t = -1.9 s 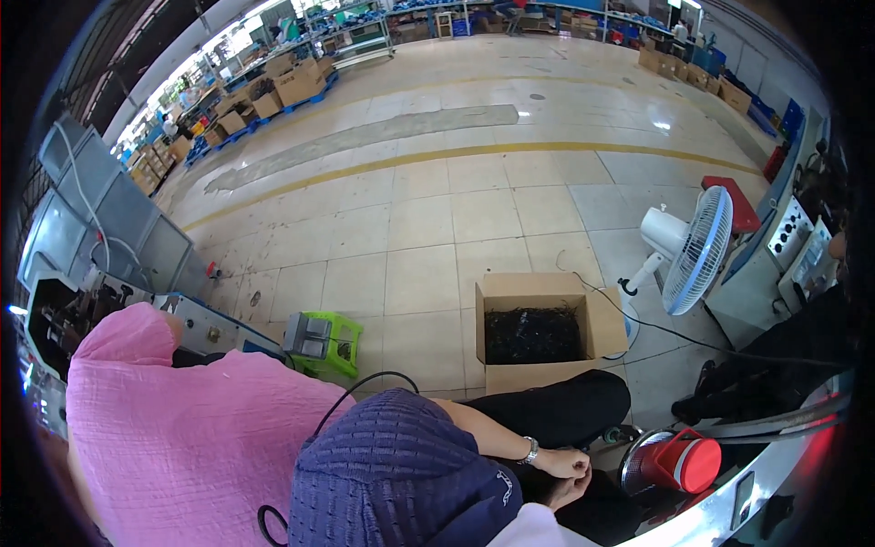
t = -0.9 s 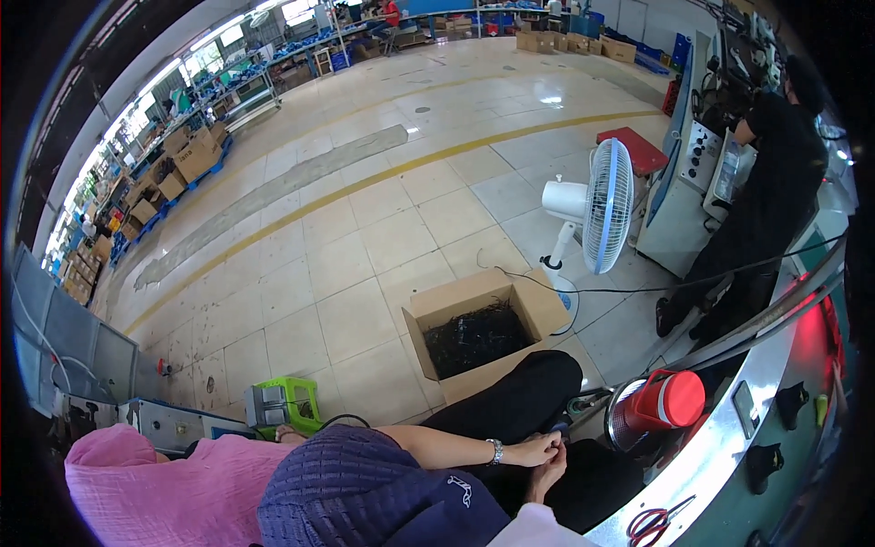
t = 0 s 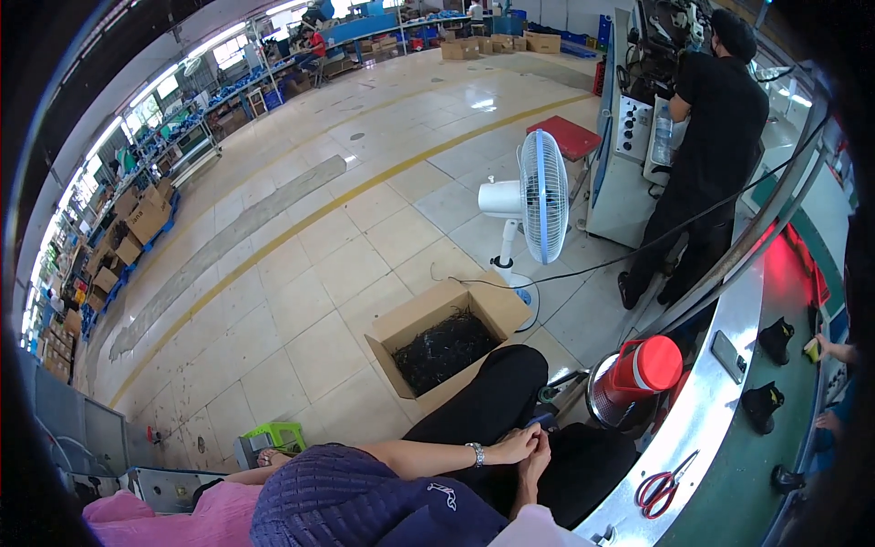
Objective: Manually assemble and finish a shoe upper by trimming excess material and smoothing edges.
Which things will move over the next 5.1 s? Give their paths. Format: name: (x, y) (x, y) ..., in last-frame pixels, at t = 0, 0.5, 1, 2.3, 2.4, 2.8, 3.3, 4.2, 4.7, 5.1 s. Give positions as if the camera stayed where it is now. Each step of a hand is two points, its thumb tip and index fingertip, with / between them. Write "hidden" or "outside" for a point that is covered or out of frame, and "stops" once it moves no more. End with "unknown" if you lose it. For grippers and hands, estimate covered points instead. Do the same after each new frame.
black leather boot upper on a last: (762, 406) (762, 406) (762, 406) (762, 406) (762, 406) (758, 414) (752, 443) (585, 453) (580, 431) (569, 405)
left hand: (536, 440)/(537, 433) (536, 440)/(536, 433) (537, 440)/(536, 435) (538, 428)/(539, 426) (536, 435)/(537, 434) (553, 452)/(557, 452) (702, 474)/(693, 485) (533, 490)/(586, 411) (533, 465)/(583, 395) (572, 419)/(566, 339)
right hand: (530, 436)/(536, 427) (530, 436)/(533, 428) (528, 436)/(533, 429) (691, 422)/(690, 414) (720, 418)/(722, 412) (758, 401)/(770, 400) (786, 434)/(783, 436) (642, 438)/(645, 416) (589, 456)/(601, 441) (595, 427)/(606, 406)

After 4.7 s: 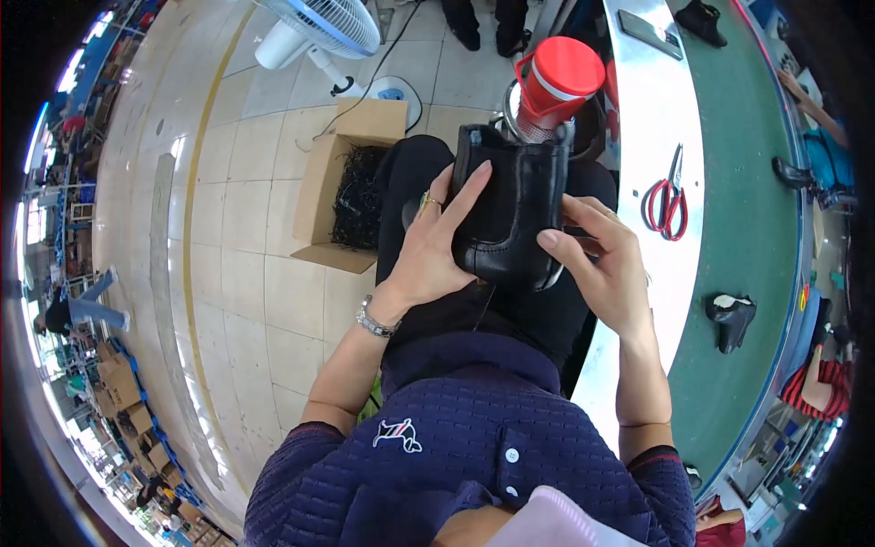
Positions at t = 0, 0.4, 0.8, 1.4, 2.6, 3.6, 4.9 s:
black leather boot upper on a last: (511, 208) (467, 187) (449, 183) (445, 190) (351, 186) (359, 212) (382, 195)
left hand: (495, 273)/(482, 162) (490, 200)/(417, 113) (477, 183)/(412, 129) (474, 187)/(415, 144) (393, 258)/(354, 180) (394, 275)/(346, 220) (382, 216)/(376, 138)
right hand: (544, 236)/(549, 202) (525, 193)/(521, 157) (509, 176)/(523, 149) (505, 193)/(519, 166) (403, 198)/(387, 134) (391, 248)/(341, 162) (568, 175)/(583, 125)

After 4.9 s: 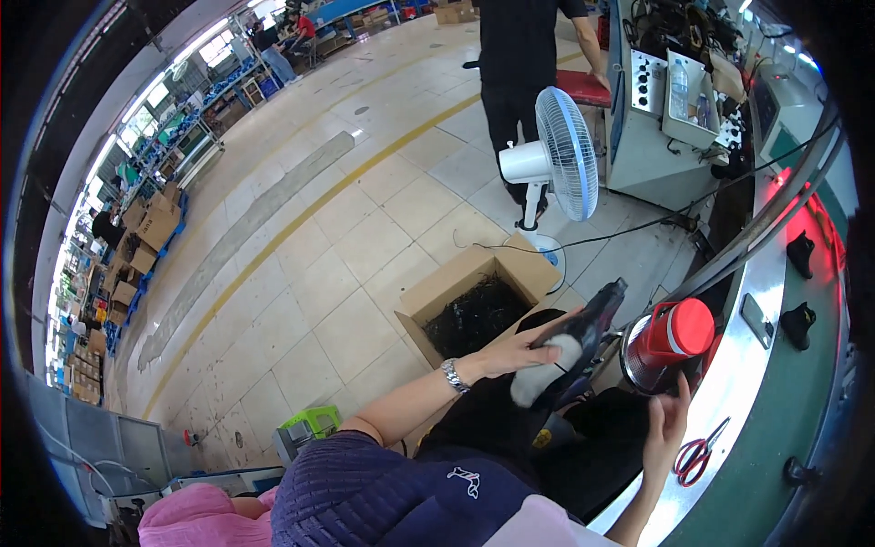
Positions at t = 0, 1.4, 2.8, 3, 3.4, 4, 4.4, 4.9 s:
black leather boot upper on a last: (567, 353) (561, 381) (578, 406) stops
green-handled lasting pliers: hidden (639, 512) (621, 415) (618, 412) (622, 401) (626, 367) (623, 362) (630, 355)
left hand: (558, 365)/(576, 312) (601, 337)/(593, 361) (605, 355)/(610, 348) (605, 358)/(611, 349) (604, 357)/(609, 348) (600, 358)/(606, 344) stops
right hand: (654, 408)/(682, 381) (658, 502)/(649, 493) (616, 399)/(625, 380) (610, 408)/(624, 384) (617, 415)/(631, 381) (625, 388)/(640, 342) (621, 390)/(636, 342) (618, 382)/(642, 333)

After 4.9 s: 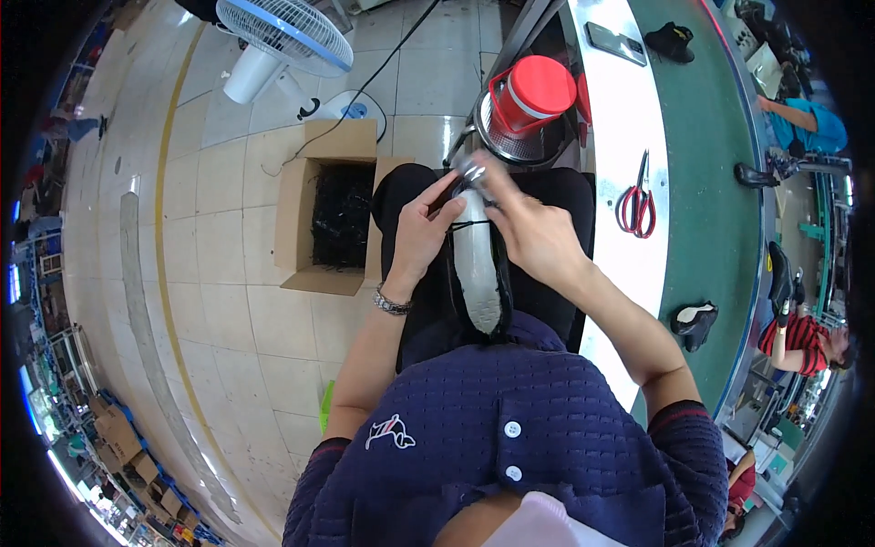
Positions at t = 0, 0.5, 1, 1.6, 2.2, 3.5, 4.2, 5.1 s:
black leather boot upper on a last: (479, 260) (470, 262) (454, 231) (495, 235) (554, 252) (539, 262) (537, 260) (475, 179)
green-handled lasting pliers: (485, 190) (556, 221) (522, 256) (595, 280) (624, 287) stops
left hand: (459, 204)/(453, 174) (487, 278)/(465, 229) (462, 284)/(415, 189) (505, 303)/(470, 206) (563, 265)/(546, 204) (569, 262)/(546, 203) (569, 258)/(538, 201) (475, 161)/(426, 118)
right hand: (496, 216)/(482, 156) (538, 228)/(544, 182) (541, 241)/(497, 243) (593, 269)/(586, 270) (600, 219)/(604, 187) (582, 199)/(576, 178) (591, 185)/(575, 143) (499, 190)/(503, 138)

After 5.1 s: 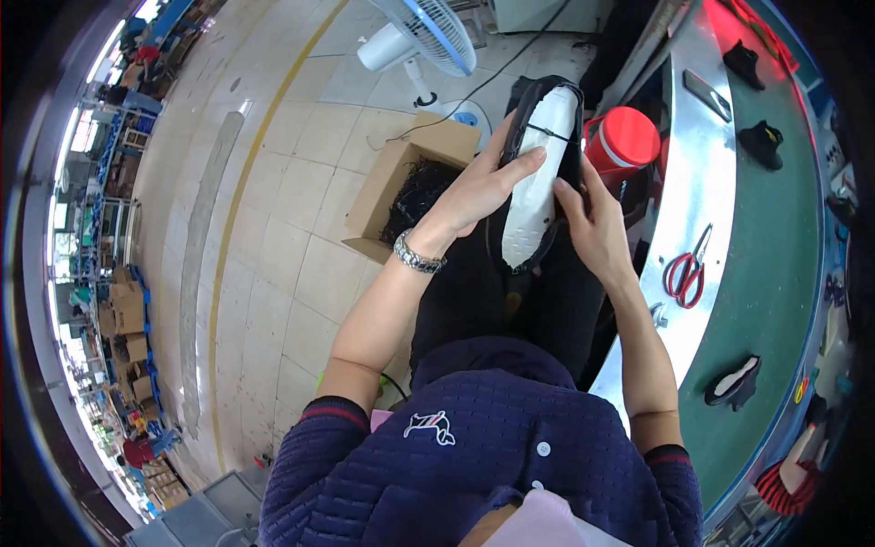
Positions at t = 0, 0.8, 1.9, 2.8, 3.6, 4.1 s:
black leather boot upper on a last: (539, 175) (475, 185) (564, 322) (516, 275) (520, 276) (517, 286)
green-handled lasting pliers: (658, 317) (658, 317) (658, 317) (658, 317) (572, 338) (556, 342)
left hand: (539, 150)/(514, 116) (434, 184)/(444, 195) (567, 331)/(557, 298) (540, 247)/(532, 242) (540, 250)/(530, 246) (539, 261)/(531, 259)
right hand: (556, 189)/(573, 152) (518, 196)/(520, 155) (574, 347)/(581, 329) (541, 336)/(553, 284) (563, 332)/(557, 336) (537, 321)/(558, 367)

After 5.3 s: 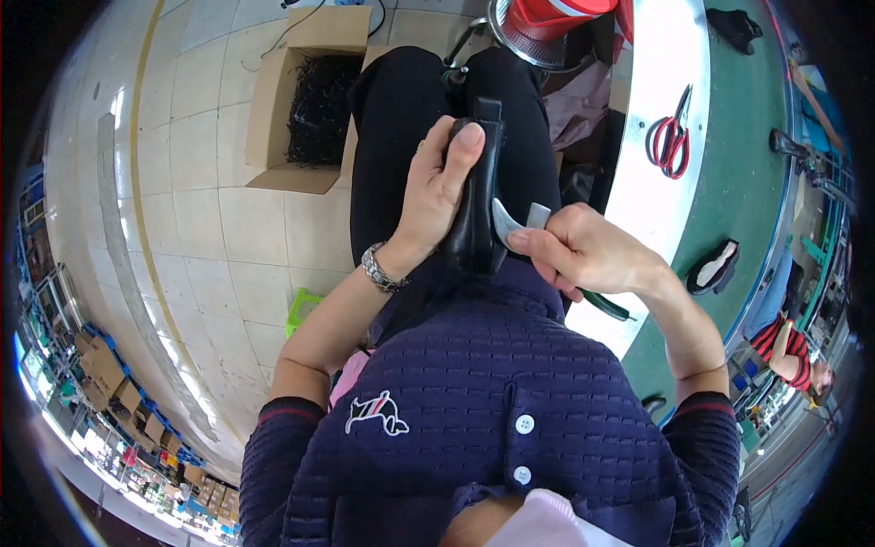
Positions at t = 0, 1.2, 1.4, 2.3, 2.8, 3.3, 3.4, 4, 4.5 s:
black leather boot upper on a last: (474, 191) (435, 161) (457, 146) (469, 141) (465, 147) (472, 144) (474, 142) (476, 145) (460, 140)
green-handled lasting pliers: (550, 257) (608, 229) (605, 191) (525, 127) (531, 106) (571, 49) (517, 82) (543, 35) (476, 42)
left hand: (474, 125)/(475, 152) (418, 102)/(430, 107) (455, 75)/(452, 72) (448, 72)/(450, 51) (435, 98)/(462, 67) (442, 89)/(470, 61) (443, 85)/(471, 58) (441, 87)/(461, 66) (435, 63)/(433, 48)
right hand: (514, 230)/(566, 287) (593, 230)/(597, 204) (596, 200)/(603, 145) (516, 140)/(524, 80) (551, 139)/(535, 51) (528, 81)/outside (523, 104)/(527, 25) (515, 90)/(519, 3) (507, 85)/(482, 7)

